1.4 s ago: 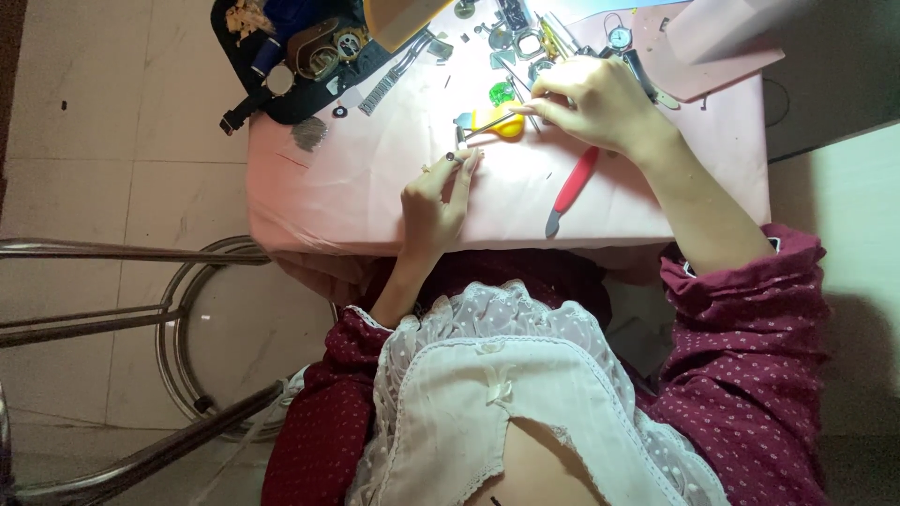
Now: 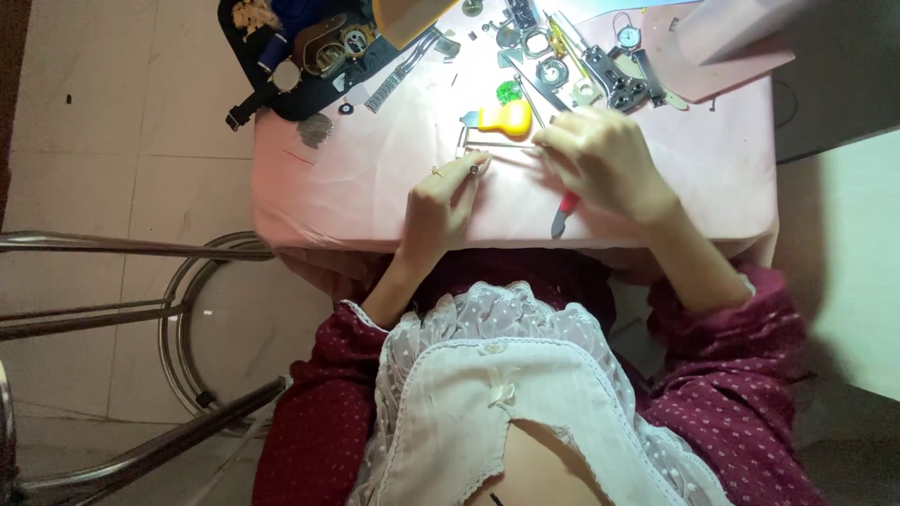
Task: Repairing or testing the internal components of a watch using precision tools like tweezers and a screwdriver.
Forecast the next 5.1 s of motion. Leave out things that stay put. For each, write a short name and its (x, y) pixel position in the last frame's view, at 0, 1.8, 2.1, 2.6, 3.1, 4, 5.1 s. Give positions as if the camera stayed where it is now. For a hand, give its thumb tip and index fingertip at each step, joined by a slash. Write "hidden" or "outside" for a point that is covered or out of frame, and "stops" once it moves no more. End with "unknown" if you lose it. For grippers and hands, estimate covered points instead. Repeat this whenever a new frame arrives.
small metal watchmaker's hammer: (503, 145) (467, 195) stops
thin metal pin punch: (475, 169) hidden (442, 197) (447, 202) (456, 201) (451, 192) (461, 189)
left hand: (481, 171)/(489, 157) (449, 205)/(464, 192) (456, 202)/(462, 192) (450, 212)/(460, 195) (459, 213)/(468, 196) (465, 197)/(477, 191) (476, 192)/(491, 182)
right hand: (541, 149)/(543, 146) (773, 463)/(757, 464) unknown

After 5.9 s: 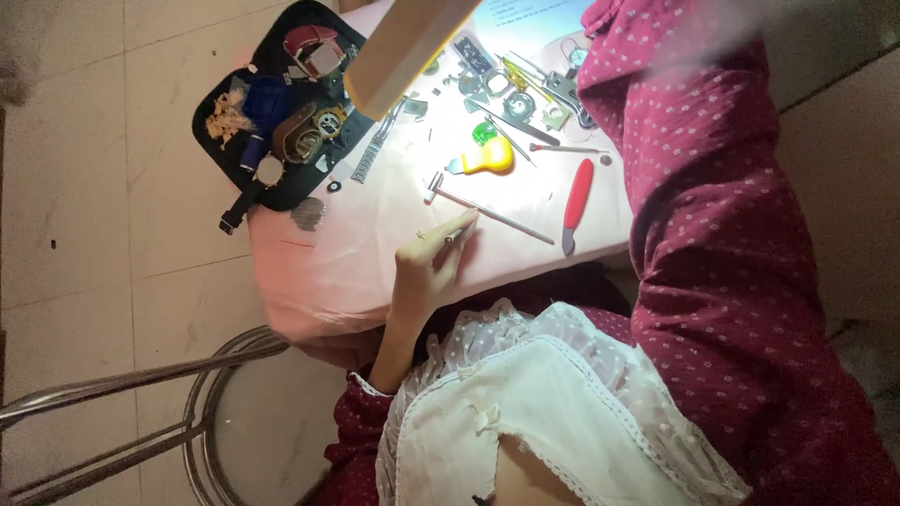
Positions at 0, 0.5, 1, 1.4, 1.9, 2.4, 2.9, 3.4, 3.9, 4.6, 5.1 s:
thin metal pin punch: (453, 235) (442, 241) (445, 238) (443, 229) (469, 207) (475, 209) (471, 214) (466, 217) (461, 220) (459, 222) (456, 227)
left hand: (472, 230)/(482, 216) (465, 237)/(474, 226) (463, 237)/(471, 228) (464, 234)/(468, 229) (462, 240)/(455, 197) (457, 239)/(454, 195) (455, 239)/(454, 196) (454, 240)/(458, 204) (465, 242)/(466, 224) (460, 230)/(461, 220) (463, 232)/(467, 221)

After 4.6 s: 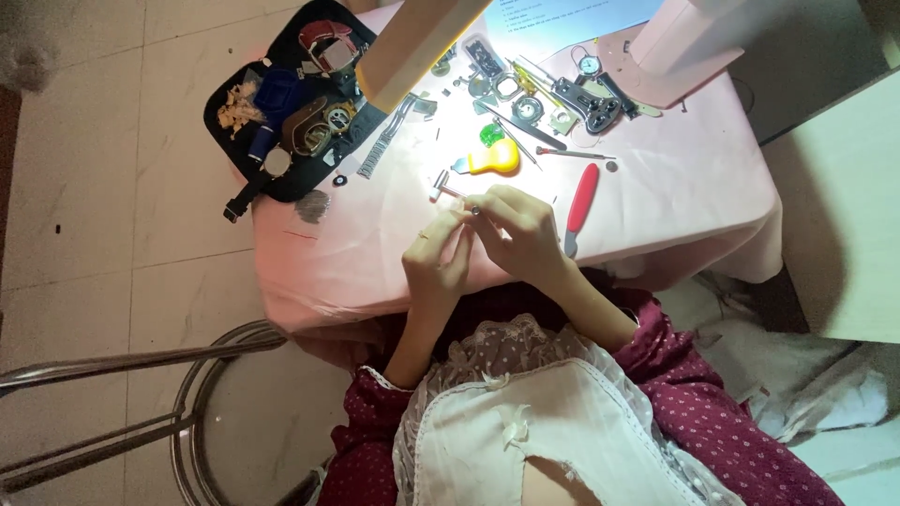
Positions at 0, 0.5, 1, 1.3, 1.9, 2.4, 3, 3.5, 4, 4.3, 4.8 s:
small metal watchmaker's hammer: (456, 195) (456, 195) (495, 196) (502, 192) (531, 207) (524, 212) (526, 215) stops
right hand: (473, 203)/(466, 209) (502, 214)/(510, 198) (532, 197)/(527, 183) (537, 201)/(545, 201) (598, 212)/(586, 224) (592, 219)/(581, 223) (589, 214)/(592, 244) (587, 218)/(597, 252) (593, 224)/(596, 243) (595, 229)/(593, 227) (598, 233)/(596, 230)

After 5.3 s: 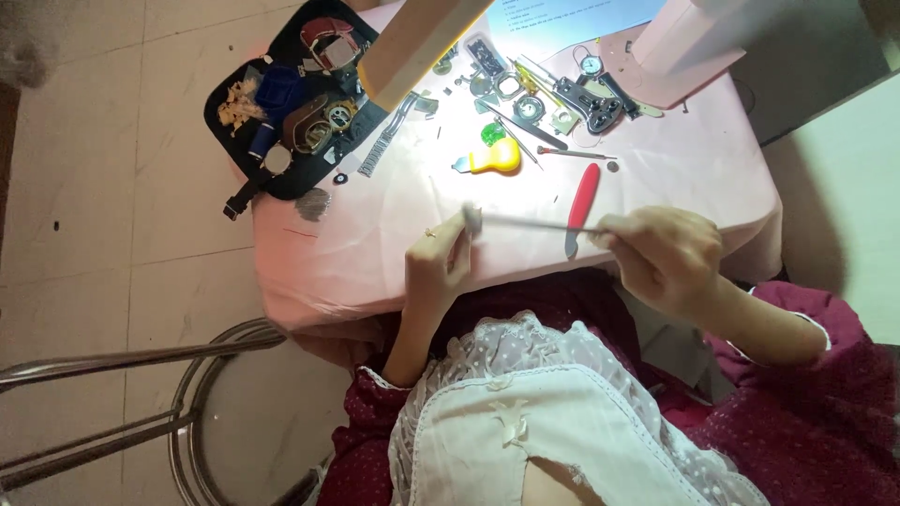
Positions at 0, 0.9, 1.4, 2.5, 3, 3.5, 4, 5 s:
small metal watchmaker's hammer: (532, 224) (526, 216) (535, 201) (500, 198) (541, 197) (526, 209) (516, 195) (524, 205)
right hand: (609, 241)/(598, 229) (597, 238)/(590, 229) (608, 222)/(600, 221) (530, 192)/(529, 194) (594, 201)/(588, 199) (596, 208)/(590, 208) (584, 201)/(576, 207) (589, 211)/(582, 212)

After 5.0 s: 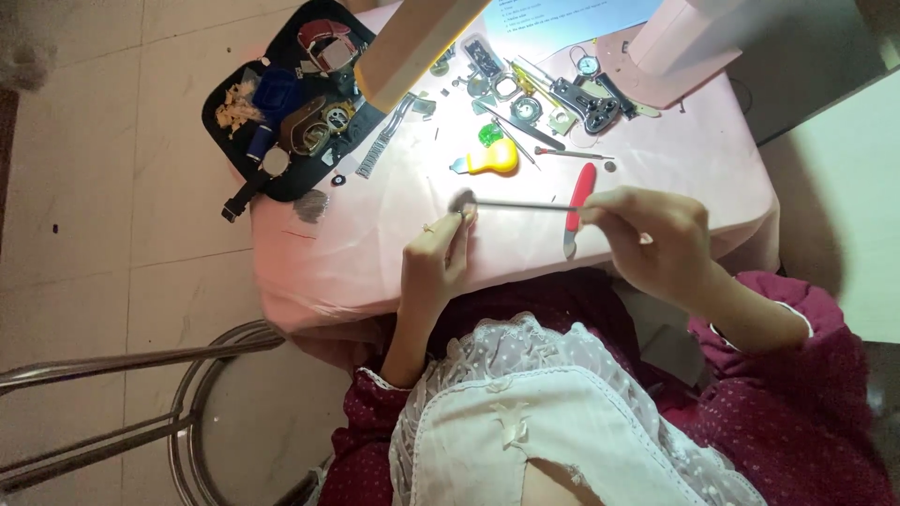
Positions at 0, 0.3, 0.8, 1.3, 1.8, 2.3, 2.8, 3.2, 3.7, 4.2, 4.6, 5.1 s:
small metal watchmaker's hammer: (522, 205) (514, 204) (515, 206) (515, 202) (515, 226) (511, 174) (511, 203) stops
thin metal pin punch: (464, 211) (462, 211) (462, 212) (461, 211) (461, 206) (444, 207) (449, 218) (437, 253) (467, 232) (497, 212) (486, 210) (482, 215)
left hand: (467, 225)/(468, 223) (470, 226)/(470, 221) (470, 225)/(471, 224) (471, 223)/(471, 224) (474, 220)/(472, 219) (464, 215)/(471, 208) (473, 221)/(476, 212) (456, 244)/(464, 237) (474, 234)/(472, 213) (484, 231)/(484, 206) stops
right hand: (586, 211)/(580, 213) (578, 210)/(570, 222) (580, 212)/(572, 223) (579, 209)/(570, 210) (579, 221)/(570, 230) (553, 182)/(551, 183) (493, 218)/(500, 179) (429, 254)/(420, 236) (457, 239)/(449, 221) (504, 203)/(500, 184) (499, 198)/(487, 200) (484, 207)/(472, 211)

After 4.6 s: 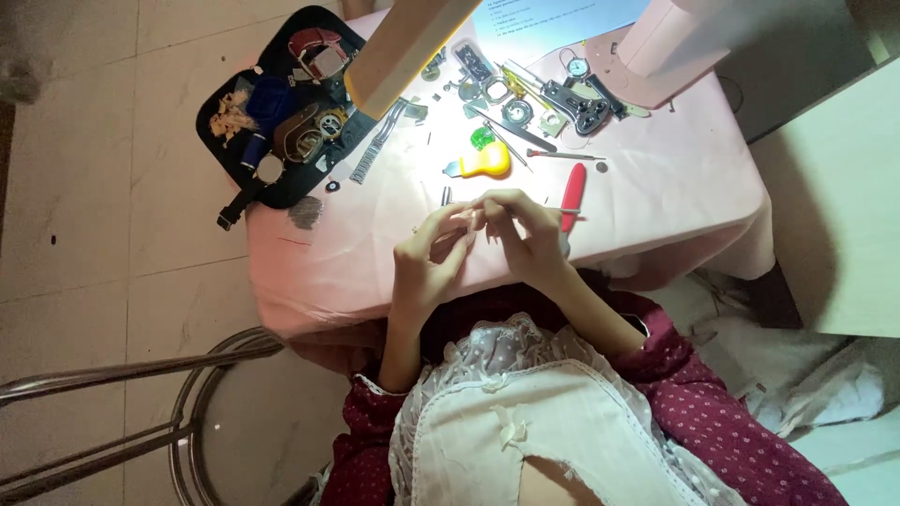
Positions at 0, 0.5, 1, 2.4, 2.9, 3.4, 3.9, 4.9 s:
left hand: (474, 235)/(469, 203) (476, 236)/(472, 209) (467, 238)/(467, 211) (474, 239)/(474, 209) (473, 240)/(477, 211) (471, 242)/(471, 215) (471, 235)/(476, 219) (474, 247)/(472, 231)
right hand: (490, 201)/(478, 204) (476, 210)/(463, 215) (466, 220)/(449, 211) (480, 199)/(474, 205) (499, 200)/(485, 203) (476, 209)/(467, 212) (491, 205)/(477, 210) (486, 211)/(469, 216)

